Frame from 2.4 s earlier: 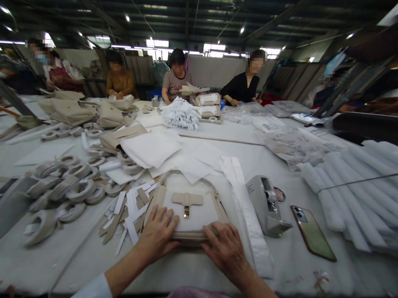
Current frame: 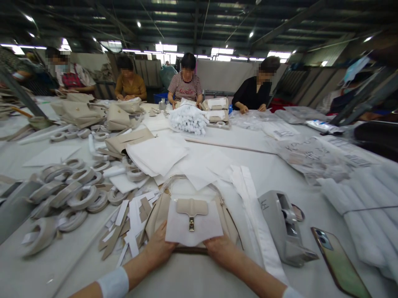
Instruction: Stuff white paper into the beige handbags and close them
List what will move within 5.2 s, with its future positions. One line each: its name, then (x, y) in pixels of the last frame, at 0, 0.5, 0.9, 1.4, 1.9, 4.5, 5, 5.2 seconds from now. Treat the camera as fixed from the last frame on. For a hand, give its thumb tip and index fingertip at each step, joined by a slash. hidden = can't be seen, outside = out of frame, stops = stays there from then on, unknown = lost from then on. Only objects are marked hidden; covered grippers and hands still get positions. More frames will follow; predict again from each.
left hand: (174, 237)/(188, 230) (181, 248)/(184, 233) (180, 250)/(184, 232) (179, 250)/(186, 230) (186, 237)/(186, 239) unknown
right hand: (207, 241)/(198, 237) (202, 246)/(195, 232) (217, 254)/(215, 242) (192, 252)/(184, 228) (193, 253)/(186, 228) unknown

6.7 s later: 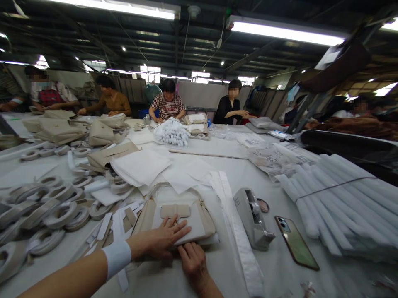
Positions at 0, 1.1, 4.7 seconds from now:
left hand: (170, 261)/(189, 227) (178, 248)/(192, 233) (191, 247)/(199, 227)
right hand: (183, 248)/(178, 247) (199, 238)/(192, 233) (222, 239)/(223, 232)

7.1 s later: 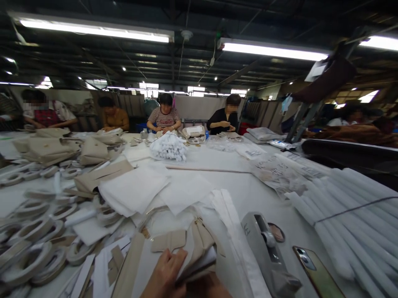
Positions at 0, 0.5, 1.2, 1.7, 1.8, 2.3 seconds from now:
beige handbag with gold clasp: (168, 253) (167, 257) (170, 264) (170, 267) (171, 264) (170, 262)
white tissue paper sheet: (163, 262) (164, 266) (170, 276) (172, 277) (173, 274) (175, 273)
long translucent white strip: (209, 280) outside outside outside outside (190, 217)
left hand: (172, 279)/(185, 252) (176, 284)/(190, 257) outside/(195, 273) (186, 297)/(195, 275) (188, 295)/(195, 274) (192, 284)/(196, 271)

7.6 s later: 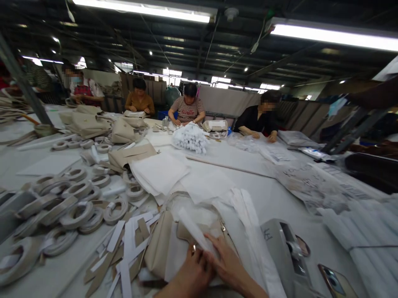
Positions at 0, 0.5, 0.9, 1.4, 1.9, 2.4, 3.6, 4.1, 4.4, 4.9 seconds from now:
long translucent white strip: hidden hidden hidden (207, 214) (207, 214) (207, 214) (207, 214) (212, 210) (220, 222) (224, 248)
flat white rectangular foam pad: (197, 232) (193, 241) (190, 245) (189, 245) (191, 252) (194, 250) stops
left hand: (212, 273)/(220, 257) (215, 285)/(215, 267) (211, 280)/(212, 273) (208, 284)/(202, 268) (197, 274)/(200, 244) (194, 264)/(203, 247) (217, 290)/(219, 250) (214, 291)/(220, 252) (216, 290)/(220, 252) (218, 291)/(220, 255)
right hand: (207, 250)/(205, 233) (207, 260)/(200, 240) (204, 261)/(197, 247) (204, 265)/(196, 254) (207, 269)/(208, 254) (209, 263)/(219, 243) (224, 232)/(218, 226) (212, 206)/(210, 211) (224, 218)/(220, 221) (243, 252)/(229, 248)

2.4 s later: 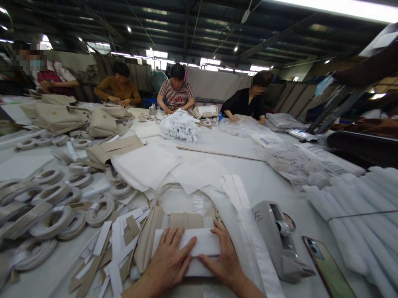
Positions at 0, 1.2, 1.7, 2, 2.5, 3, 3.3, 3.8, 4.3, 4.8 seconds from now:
long translucent white strip: (198, 204) (198, 204) (204, 200) (212, 212) (217, 237) (212, 243) (212, 262) (213, 270) stops
left hand: (188, 256)/(196, 238) (211, 279)/(212, 239) (208, 279)/(213, 240) (210, 279)/(213, 241) (212, 279)/(214, 243) (210, 279)/(207, 241) (211, 282)/(214, 247) (210, 281)/(216, 255) (207, 280)/(218, 261) (211, 284)/(219, 260)
right hand: (203, 252)/(212, 232) (217, 220)/(210, 215) (204, 195)/(203, 200) (216, 207)/(213, 210) (236, 238)/(222, 236) (227, 263)/(212, 258) (223, 270)/(212, 263) (221, 277)/(212, 267) (222, 286)/(213, 276) (217, 274)/(213, 269)

